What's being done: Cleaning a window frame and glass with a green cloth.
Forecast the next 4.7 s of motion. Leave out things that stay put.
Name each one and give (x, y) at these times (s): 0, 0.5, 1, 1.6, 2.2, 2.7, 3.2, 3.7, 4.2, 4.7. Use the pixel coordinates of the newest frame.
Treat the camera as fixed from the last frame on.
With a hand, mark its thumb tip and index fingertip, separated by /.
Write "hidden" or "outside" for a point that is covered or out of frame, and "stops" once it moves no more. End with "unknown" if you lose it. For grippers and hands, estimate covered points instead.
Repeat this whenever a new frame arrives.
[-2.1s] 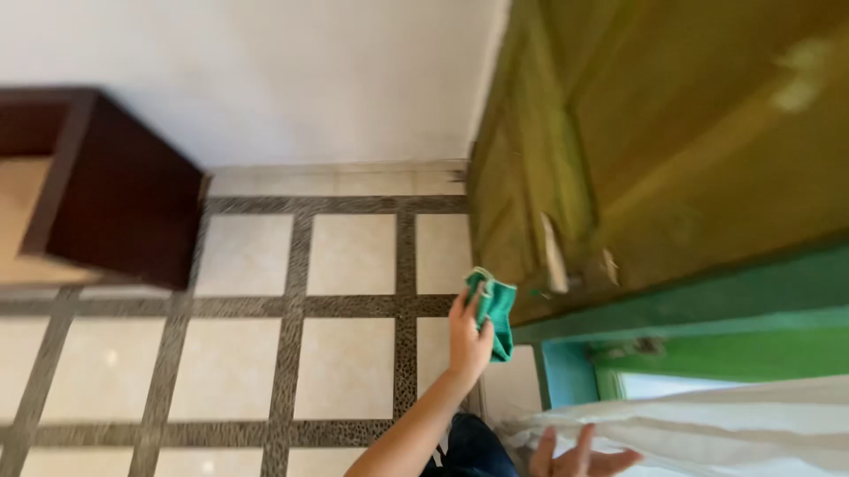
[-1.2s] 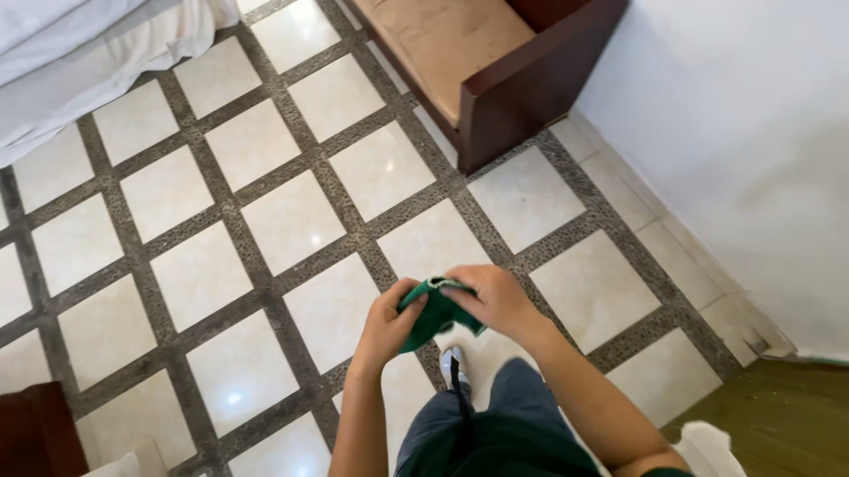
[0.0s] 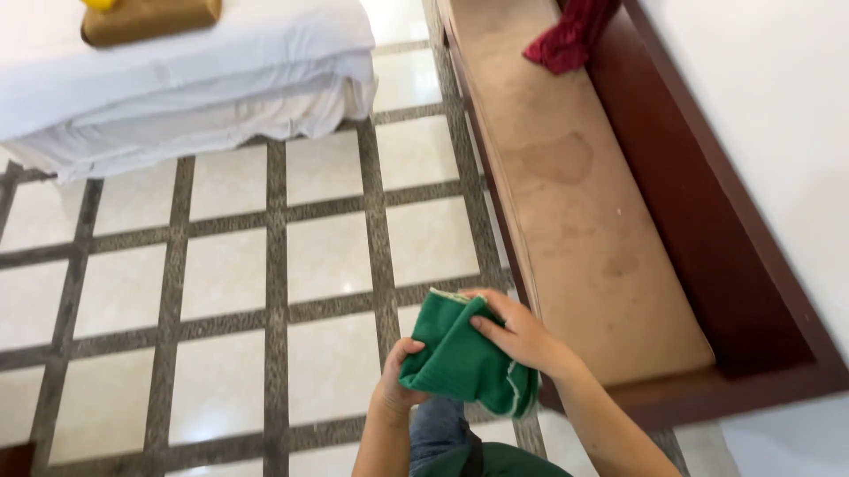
green cloth: (467, 355) (462, 107) outside outside outside outside outside outside outside outside
left hand: (418, 344)/(449, 337) (449, 84)/(448, 81) outside outside outside outside outside outside outside outside
right hand: (475, 319)/(467, 298) (484, 92)/(491, 84) outside outside outside outside outside outside outside outside

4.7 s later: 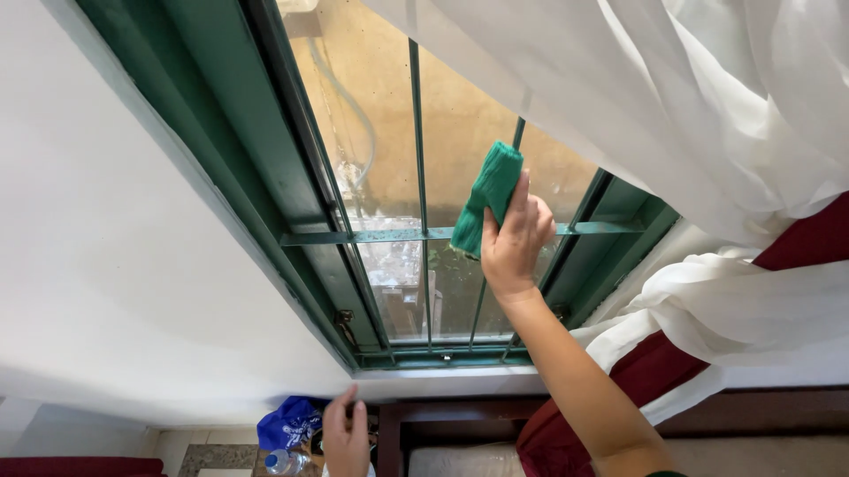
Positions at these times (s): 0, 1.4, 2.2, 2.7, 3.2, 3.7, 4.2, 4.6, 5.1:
green cloth: (487, 201) (477, 133) (400, 207) (360, 54) (400, 207) (388, 150) (384, 129) (405, 210) (286, 150)
left hand: (360, 406)/(352, 390) (254, 248)/(217, 236) stops
right hand: (487, 212)/(525, 175) (495, 130)/(527, 91) (397, 229)/(408, 189) (381, 65)/(380, 21) (407, 233)/(409, 190) (397, 174)/(397, 127) (393, 155)/(390, 108) (420, 233)/(414, 203) (305, 172)/(288, 123)

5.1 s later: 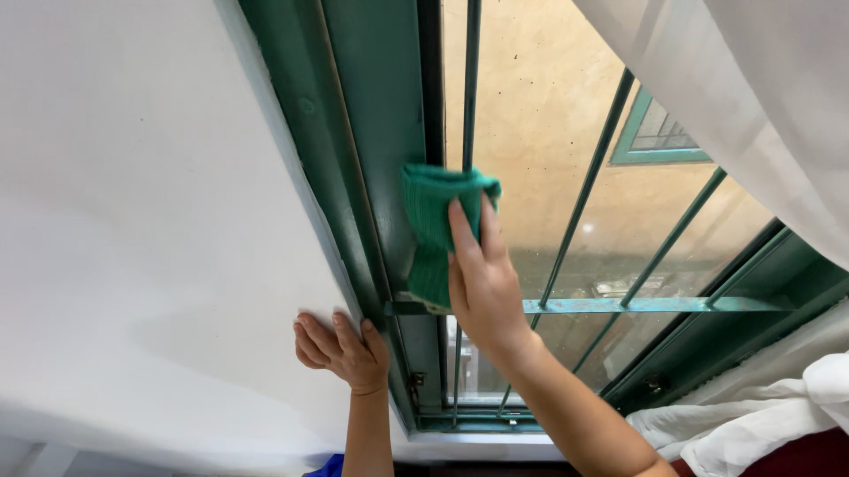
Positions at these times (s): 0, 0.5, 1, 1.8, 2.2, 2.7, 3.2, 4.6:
green cloth: (444, 231) (437, 174) (445, 257) (446, 276) (441, 288) (406, 238) (408, 256) (352, 225)
right hand: (458, 252)/(456, 204) (450, 197)/(454, 155) (458, 271)/(455, 238) (456, 292)/(452, 259) (456, 311)/(443, 292) (396, 268)/(389, 224) (401, 283)/(393, 243) (355, 250)/(327, 211)

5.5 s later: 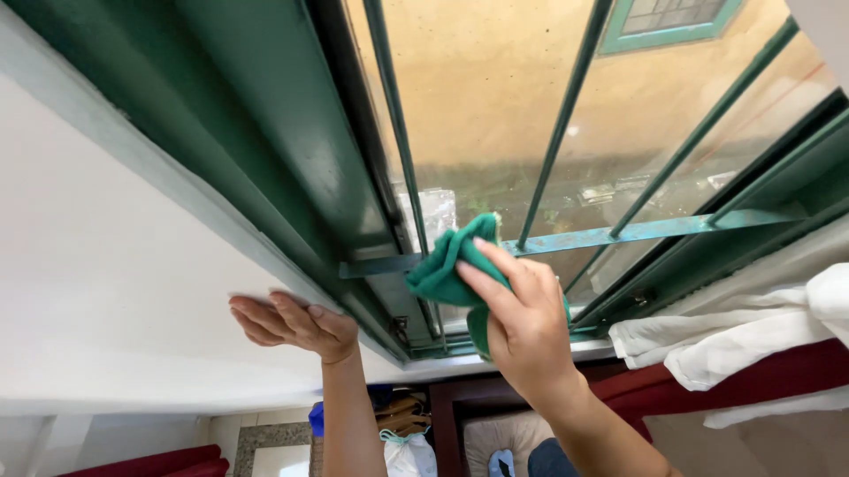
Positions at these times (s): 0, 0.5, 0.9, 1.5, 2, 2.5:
green cloth: (471, 276) (546, 280) (554, 257) (484, 153) (478, 194) (597, 226)
right hand: (489, 303)/(457, 269) (562, 307)/(540, 272) (564, 287)/(552, 247) (468, 181)/(459, 128) (461, 210)/(444, 170) (605, 263)/(604, 219)

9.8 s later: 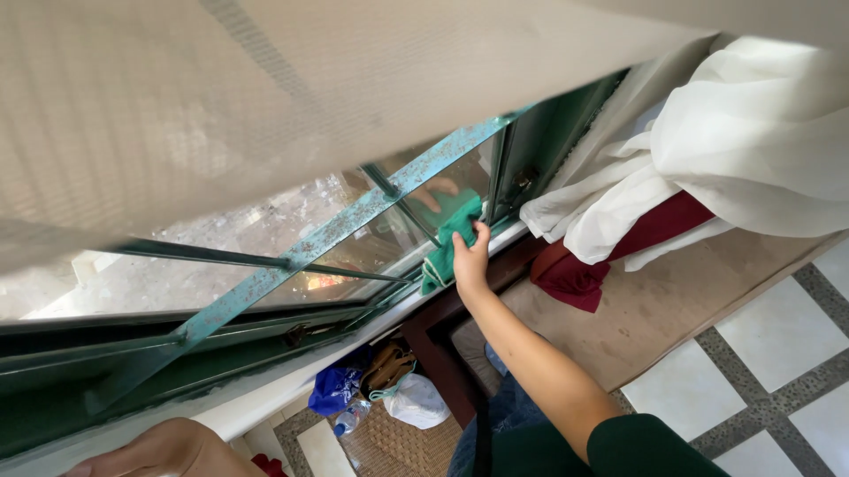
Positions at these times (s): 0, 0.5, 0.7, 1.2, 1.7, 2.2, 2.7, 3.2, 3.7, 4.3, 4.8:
green cloth: (451, 236) (447, 200) (456, 234) (428, 255) (430, 263) (397, 275) (383, 259) (426, 309) (329, 306) (347, 313) (398, 332)
right hand: (455, 237)/(470, 224) (434, 206)/(448, 175) (452, 241)/(467, 214) (430, 261)/(446, 232) (429, 265)/(446, 244) (397, 269)/(408, 250) (382, 266)/(375, 253) (427, 300)/(423, 280) (333, 307)/(336, 283) (360, 317)/(339, 311) (396, 318)/(384, 305)

